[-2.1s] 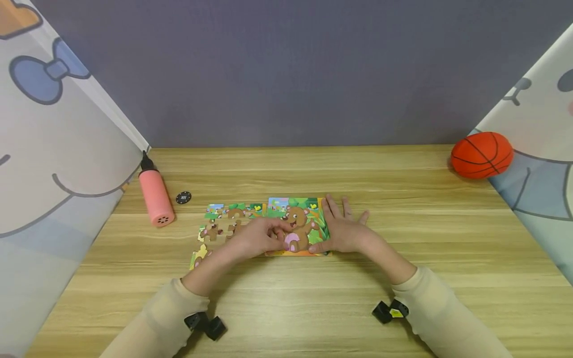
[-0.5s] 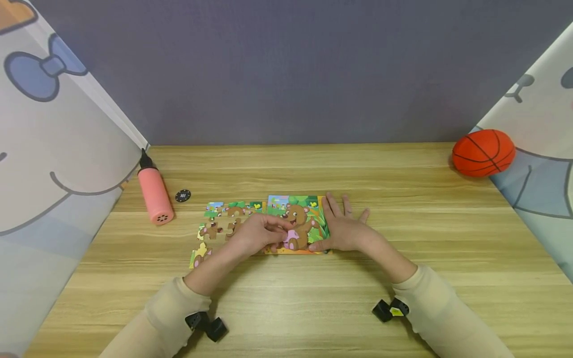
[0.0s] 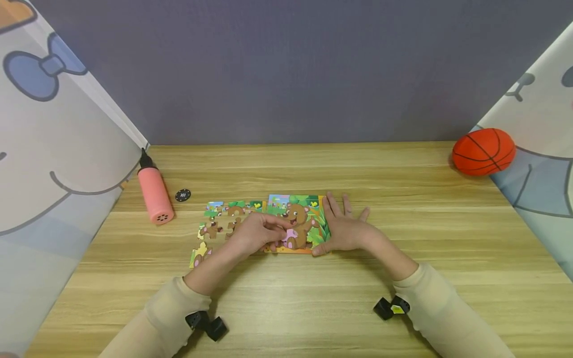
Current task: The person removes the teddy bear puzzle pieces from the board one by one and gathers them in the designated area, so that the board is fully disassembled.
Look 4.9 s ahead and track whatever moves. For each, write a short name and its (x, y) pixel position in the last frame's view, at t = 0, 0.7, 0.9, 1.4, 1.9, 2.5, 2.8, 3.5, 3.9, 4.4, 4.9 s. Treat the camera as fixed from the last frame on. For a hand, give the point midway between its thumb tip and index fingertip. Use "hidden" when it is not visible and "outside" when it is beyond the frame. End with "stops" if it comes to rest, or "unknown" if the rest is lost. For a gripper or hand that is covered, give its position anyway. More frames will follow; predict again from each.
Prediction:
puzzle piece with pink bear belly and brown foot: (296, 238) (285, 234) (279, 234) (260, 237) (247, 242) (235, 251) (230, 253) (227, 254) stops
left hand: (289, 236) (275, 232) (269, 232) (251, 236) (239, 242) (226, 251) (221, 252) (217, 249) (224, 241) (235, 239) (251, 237)

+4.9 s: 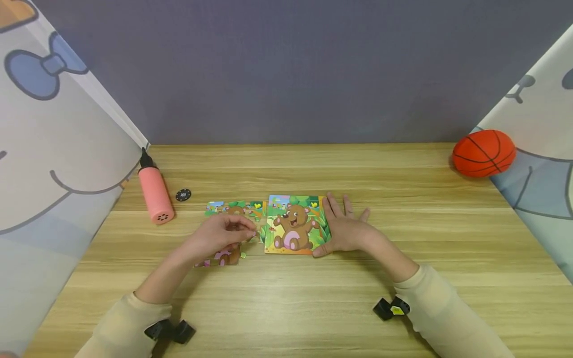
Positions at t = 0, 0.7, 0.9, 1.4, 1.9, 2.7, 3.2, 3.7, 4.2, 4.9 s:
corner puzzle piece with green leaves: (317, 239) (317, 239) (317, 239) (317, 239) (317, 239) (317, 239) (316, 237) (306, 230) (286, 235) (266, 245)
left hand: (251, 237) (283, 234) (294, 236) (307, 238) (314, 238) (314, 234) (313, 232) (299, 222) (282, 227) (259, 237)

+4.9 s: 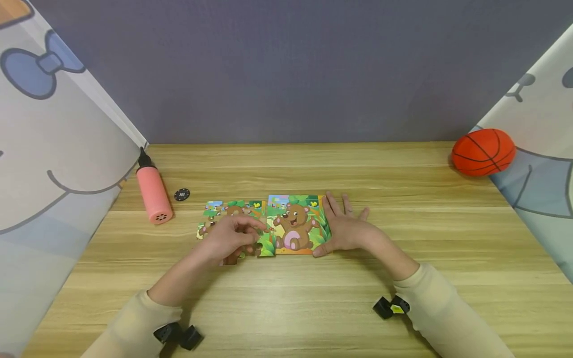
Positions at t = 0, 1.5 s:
corner puzzle piece with green leaves: (265, 245) (253, 257)
left hand: (259, 237) (245, 251)

